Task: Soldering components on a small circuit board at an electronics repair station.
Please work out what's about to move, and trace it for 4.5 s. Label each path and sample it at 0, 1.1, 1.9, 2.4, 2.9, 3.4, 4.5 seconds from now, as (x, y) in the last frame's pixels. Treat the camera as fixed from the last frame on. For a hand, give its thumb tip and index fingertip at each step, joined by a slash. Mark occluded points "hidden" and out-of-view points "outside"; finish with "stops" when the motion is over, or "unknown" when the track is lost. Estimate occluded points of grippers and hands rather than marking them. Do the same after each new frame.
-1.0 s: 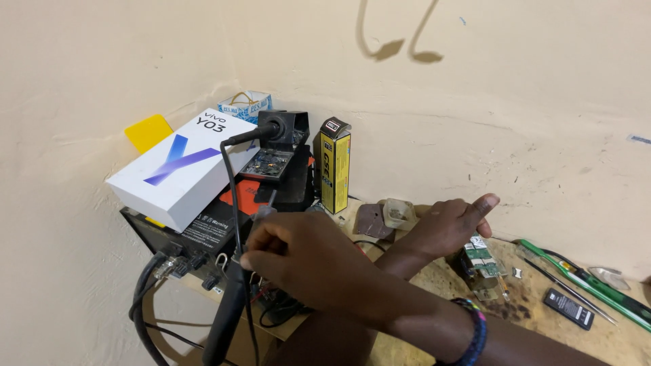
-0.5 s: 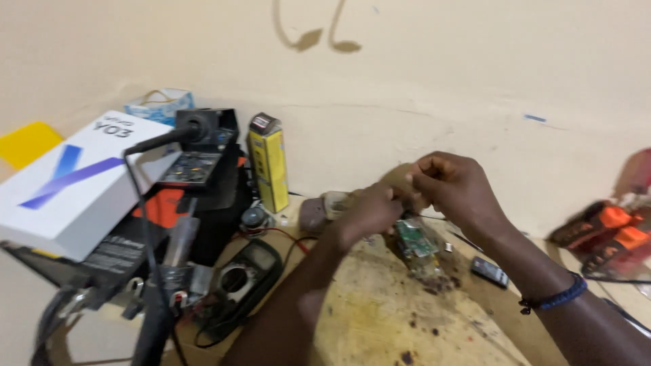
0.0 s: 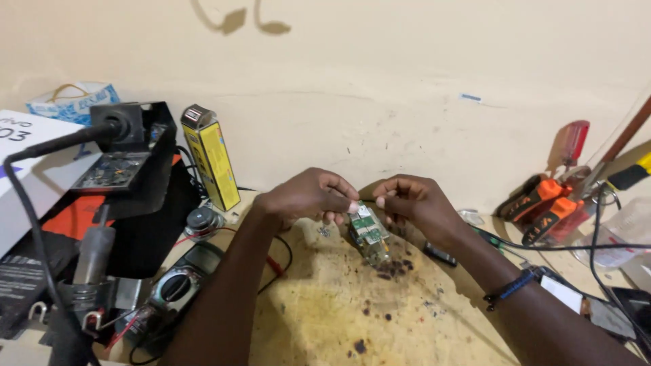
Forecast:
left hand: (353, 205)/(356, 200) (361, 192)/(362, 196) (340, 153)/(345, 171) (326, 142)/(333, 161) (339, 149)/(342, 168) (341, 152)/(343, 172) (360, 178)/(354, 189)
right hand: (381, 203)/(376, 197) (381, 211)/(375, 200) (392, 193)/(388, 186) (404, 177)/(400, 173) (406, 177)/(400, 173) (405, 177)/(399, 173) (253, 213)/(243, 215)

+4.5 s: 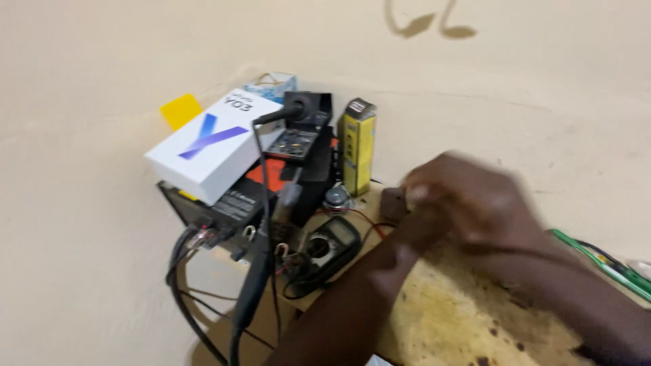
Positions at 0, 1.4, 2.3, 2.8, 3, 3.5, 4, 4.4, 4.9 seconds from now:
left hand: (491, 188)/(478, 198) (482, 195)/(456, 209) (481, 195)/(456, 208) (485, 193)/(456, 208) (485, 190)/(459, 207) (486, 188)/(462, 205) (491, 183)/(485, 206) (495, 191)/(488, 208) (509, 213)/(495, 221)
right hand: (419, 193)/(407, 193) (164, 286)/(168, 263) (158, 276)/(164, 265) (260, 246)/(237, 222) (348, 274)/(332, 225) (564, 187)/(553, 190) (549, 211)/(543, 209) (547, 213)/(533, 207) (507, 239)/(513, 238)

